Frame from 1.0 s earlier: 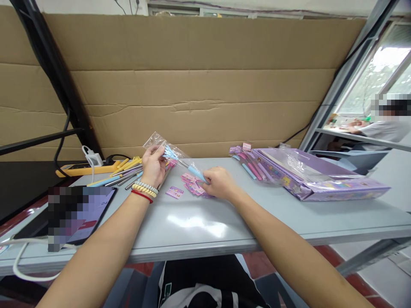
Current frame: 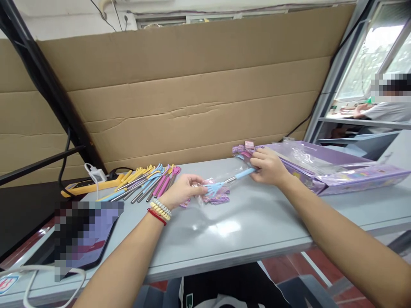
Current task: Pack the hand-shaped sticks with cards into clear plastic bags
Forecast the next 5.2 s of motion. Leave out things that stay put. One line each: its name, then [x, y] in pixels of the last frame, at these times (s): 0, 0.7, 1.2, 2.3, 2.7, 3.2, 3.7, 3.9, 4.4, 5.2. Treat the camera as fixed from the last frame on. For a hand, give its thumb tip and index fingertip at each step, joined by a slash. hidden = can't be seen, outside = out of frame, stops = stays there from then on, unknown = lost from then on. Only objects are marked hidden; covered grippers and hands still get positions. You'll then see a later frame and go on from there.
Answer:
blue hand-shaped stick: [230, 180] [225, 180] [237, 153] [252, 157] [195, 161] [184, 161] [200, 164] [203, 166] [210, 174] [208, 174]
clear plastic bag: [222, 185] [217, 181] [232, 149] [249, 152] [190, 154] [185, 159] [200, 166] [202, 170] [210, 174] [212, 171]
small pink card: hidden hidden hidden hidden hidden [216, 186] [227, 162] [229, 158] [238, 152] [240, 151]
left hand: [210, 190]/[207, 186] [203, 183]/[200, 178] [180, 166]/[174, 164] [185, 174]/[184, 177] [207, 173]/[205, 173] [189, 170]/[187, 169] [196, 179]/[194, 180] [196, 182]/[194, 184] [197, 185]/[199, 184] [195, 185]/[197, 186]
right hand: [255, 169]/[259, 171] [250, 178]/[255, 177] [253, 170]/[257, 171] [257, 162]/[260, 162] [200, 183]/[205, 179] [219, 188]/[220, 183] [227, 163]/[231, 163] [230, 161]/[232, 162] [235, 160]/[236, 162] [235, 157]/[239, 154]

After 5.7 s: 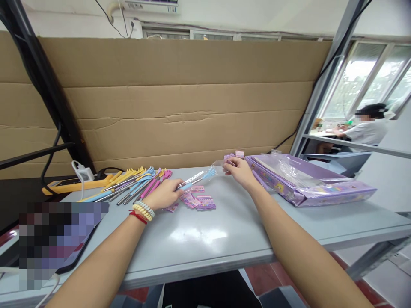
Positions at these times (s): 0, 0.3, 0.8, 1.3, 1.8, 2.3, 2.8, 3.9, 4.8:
small pink card: [229, 159] [228, 159] [229, 159] [219, 167] [227, 161] stops
right hand: [224, 166]/[224, 165] [228, 168]/[222, 166] [233, 158]/[232, 157] [217, 169]/[222, 171] [225, 166]/[228, 168] [231, 162]/[234, 164] [225, 164]/[230, 168] [230, 162]/[235, 161] [224, 165]/[230, 165]

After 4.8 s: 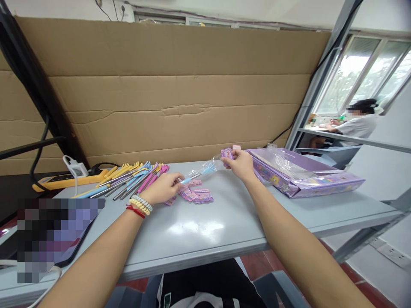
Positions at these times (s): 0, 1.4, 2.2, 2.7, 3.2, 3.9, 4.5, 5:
blue hand-shaped stick: [198, 174] [198, 176] [195, 172] [193, 184] [166, 198] [163, 196] stops
clear plastic bag: [200, 171] [199, 173] [198, 170] [195, 182] [163, 200] [205, 176] [204, 180] [204, 181]
small pink card: [227, 154] [222, 157] [225, 155] [223, 161] [218, 165] [219, 161] [219, 163] [214, 169]
left hand: [182, 184]/[185, 182] [183, 185]/[186, 184] [183, 182]/[186, 178] [175, 196]/[177, 196] [218, 173]/[216, 173] [209, 166]/[210, 168] [210, 167]/[211, 164] [210, 168]/[212, 168]
right hand: [221, 159]/[227, 159] [219, 162]/[224, 161] [222, 157]/[224, 159] [217, 162]/[221, 163] [216, 167]/[217, 167] [217, 160]/[217, 161] [220, 163]/[218, 161] [210, 172]/[212, 168]

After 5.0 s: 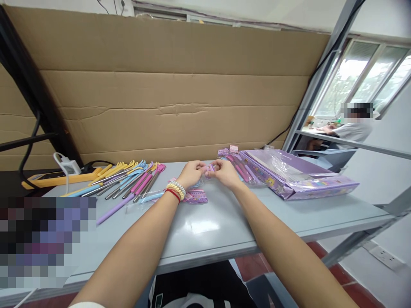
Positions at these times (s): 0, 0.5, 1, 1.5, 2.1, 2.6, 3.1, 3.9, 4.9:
blue hand-shaped stick: [157, 196] [157, 196] [156, 197] [157, 200] [187, 189] [190, 189] [190, 170] [205, 169] [201, 169]
clear plastic bag: [199, 181] [199, 183] [195, 186] [196, 184] [191, 188] [191, 188] [193, 168] [207, 167] [201, 167]
small pink card: [209, 169] [209, 171] [207, 179] [213, 175] [217, 175] [213, 178] [222, 152] [226, 151] [209, 144]
left hand: [206, 168]/[208, 168] [210, 171]/[211, 171] [212, 171]/[206, 177] [210, 167]/[206, 166] [184, 185]/[178, 180] [172, 204]/[167, 197] [180, 187]/[173, 186] [195, 183]/[194, 181] [200, 184]/[193, 177]
right hand: [205, 172]/[208, 168] [205, 176]/[215, 173] [210, 176]/[205, 175] [213, 170]/[212, 167] [212, 170]/[215, 176] [209, 177]/[211, 177] [219, 157]/[225, 156] [199, 166]/[201, 174] [196, 168]/[199, 174]

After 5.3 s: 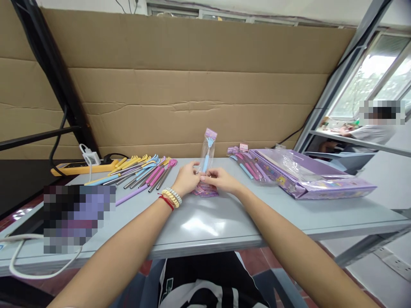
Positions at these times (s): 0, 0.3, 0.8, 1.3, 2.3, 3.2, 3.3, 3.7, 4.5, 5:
blue hand-shaped stick: [207, 158] [212, 158] [216, 152] [245, 165] [237, 163] [255, 171] stops
clear plastic bag: [207, 157] [211, 156] [213, 150] [243, 163] [234, 161] [255, 173] stops
small pink card: [211, 134] [209, 134] [193, 139] [232, 151] [224, 155] stops
purple stick handle: [130, 196] [130, 196] [130, 196] [130, 196] hidden [195, 171] [206, 172] [215, 168] hidden hidden
pink hand-shaped stick: [159, 174] [159, 174] [159, 174] [159, 174] [159, 174] [159, 174] [159, 174] [169, 165] [199, 164] [210, 164]
left hand: [204, 175]/[201, 165] [206, 178]/[215, 175] [202, 184]/[212, 174] [193, 179]/[199, 175] [145, 184]/[145, 177] [191, 161]/[187, 159] [202, 164]/[198, 164] [170, 170]/[169, 170] [183, 168]/[185, 169] [199, 171]/[193, 162]
right hand: [201, 179]/[210, 182] [204, 175]/[220, 180] [231, 167]/[238, 170] [249, 167]/[255, 169] [233, 164]/[232, 160] [208, 170]/[204, 176] [200, 178]/[199, 179] [215, 169]/[217, 174] [216, 161]/[217, 160] [221, 154]/[224, 160]

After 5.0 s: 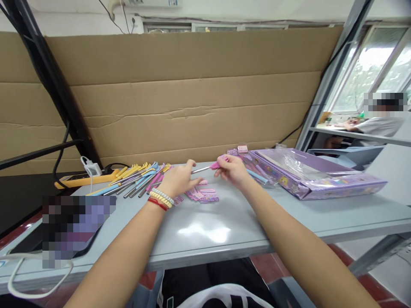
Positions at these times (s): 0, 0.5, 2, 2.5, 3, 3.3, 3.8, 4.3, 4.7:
pink hand-shaped stick: [207, 169] [220, 160] [216, 169] [216, 170] [215, 169] [215, 168] [217, 168] [219, 169] [220, 169]
light pink hand-shaped stick: [164, 181] [164, 181] [167, 175] [168, 175] [183, 174] [182, 173] [194, 173] [201, 173] [202, 173]
left hand: [197, 176]/[192, 167] [141, 164]/[141, 164] [167, 182]/[161, 180] [168, 180]/[163, 181] [187, 174]/[186, 176] [186, 171]/[182, 177] [185, 172]/[183, 178] [190, 176]/[180, 184] [190, 174]/[181, 184]

